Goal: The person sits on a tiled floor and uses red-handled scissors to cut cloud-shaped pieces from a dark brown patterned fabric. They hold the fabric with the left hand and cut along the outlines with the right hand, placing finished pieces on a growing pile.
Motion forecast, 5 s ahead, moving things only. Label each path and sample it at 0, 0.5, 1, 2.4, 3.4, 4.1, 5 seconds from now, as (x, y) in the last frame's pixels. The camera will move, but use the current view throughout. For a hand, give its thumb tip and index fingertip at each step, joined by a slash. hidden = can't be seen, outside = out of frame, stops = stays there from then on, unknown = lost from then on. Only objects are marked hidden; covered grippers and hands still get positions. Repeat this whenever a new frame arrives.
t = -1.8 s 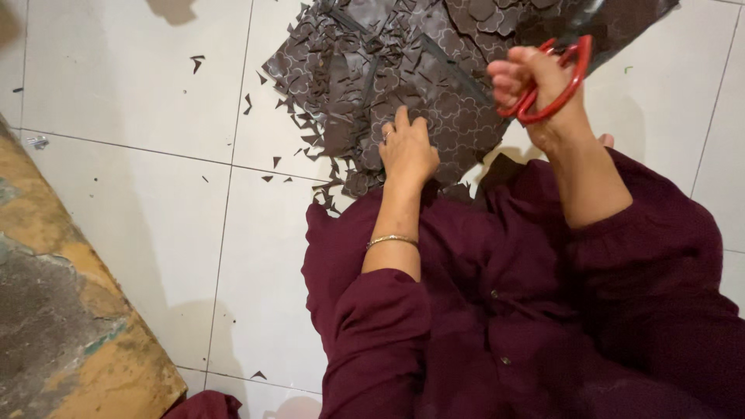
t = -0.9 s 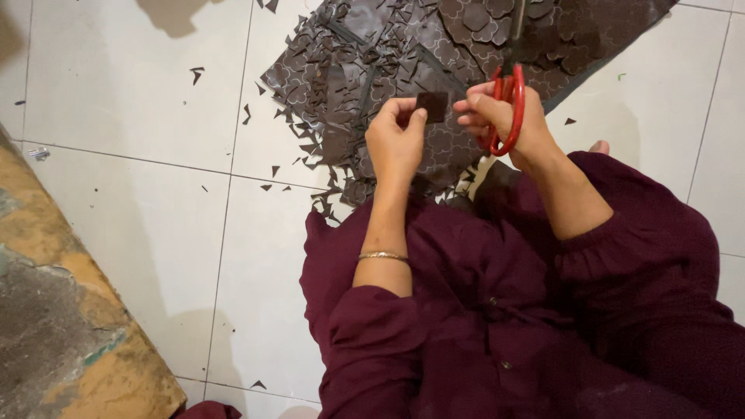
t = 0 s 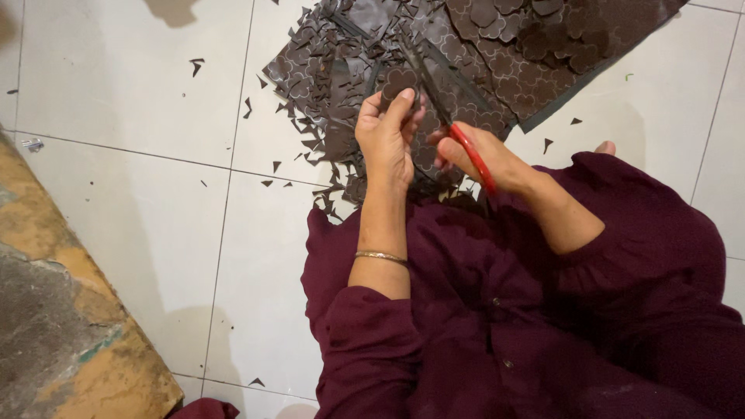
red-handled scissors: (447, 122) (443, 124) (444, 124) (461, 121) stops
right hand: (442, 144)/(433, 142) (444, 142)/(427, 152) (455, 137)/(434, 160) (482, 126)/(474, 163) (482, 126)/(471, 165) (482, 126)/(466, 169) (484, 125)/(464, 172)

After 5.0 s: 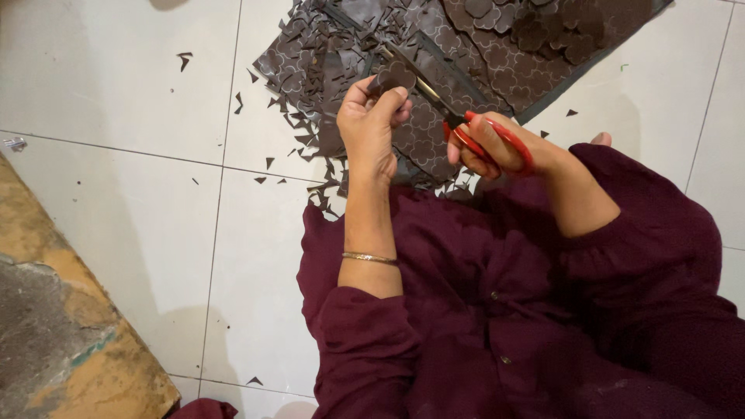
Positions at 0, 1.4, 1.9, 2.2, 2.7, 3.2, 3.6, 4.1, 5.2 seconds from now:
red-handled scissors: (455, 119) (460, 115) (471, 114) (475, 115) (459, 121) (458, 118) (459, 117) (466, 118) (463, 122)
left hand: (399, 88)/(388, 77) (408, 90)/(398, 78) (407, 93)/(398, 81) (401, 92)/(395, 80) (399, 78)/(388, 78) (413, 83)/(402, 78) stops
right hand: (480, 118)/(460, 166) (489, 112)/(471, 165) (499, 112)/(486, 161) (498, 115)/(492, 161) (478, 129)/(465, 163) (479, 123)/(453, 157) (483, 121)/(462, 157) (494, 122)/(475, 160) (486, 123)/(468, 166)

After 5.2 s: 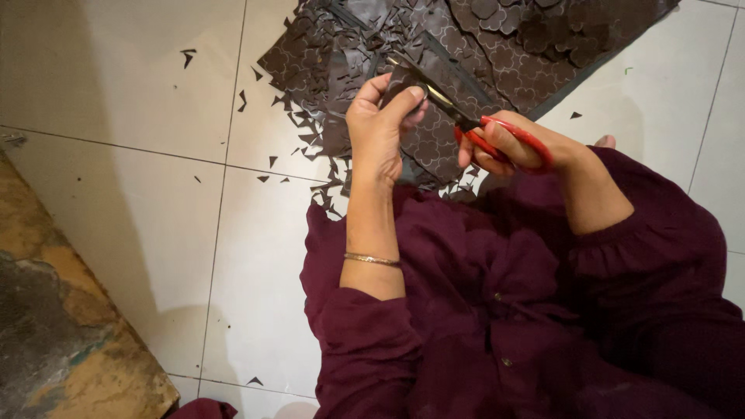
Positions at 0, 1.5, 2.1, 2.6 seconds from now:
left hand: (415, 88)/(403, 76) (428, 89)/(422, 85) stops
right hand: (491, 124)/(471, 168) (473, 142)/(441, 141) (477, 131)/(464, 149) (473, 132)/(460, 154)

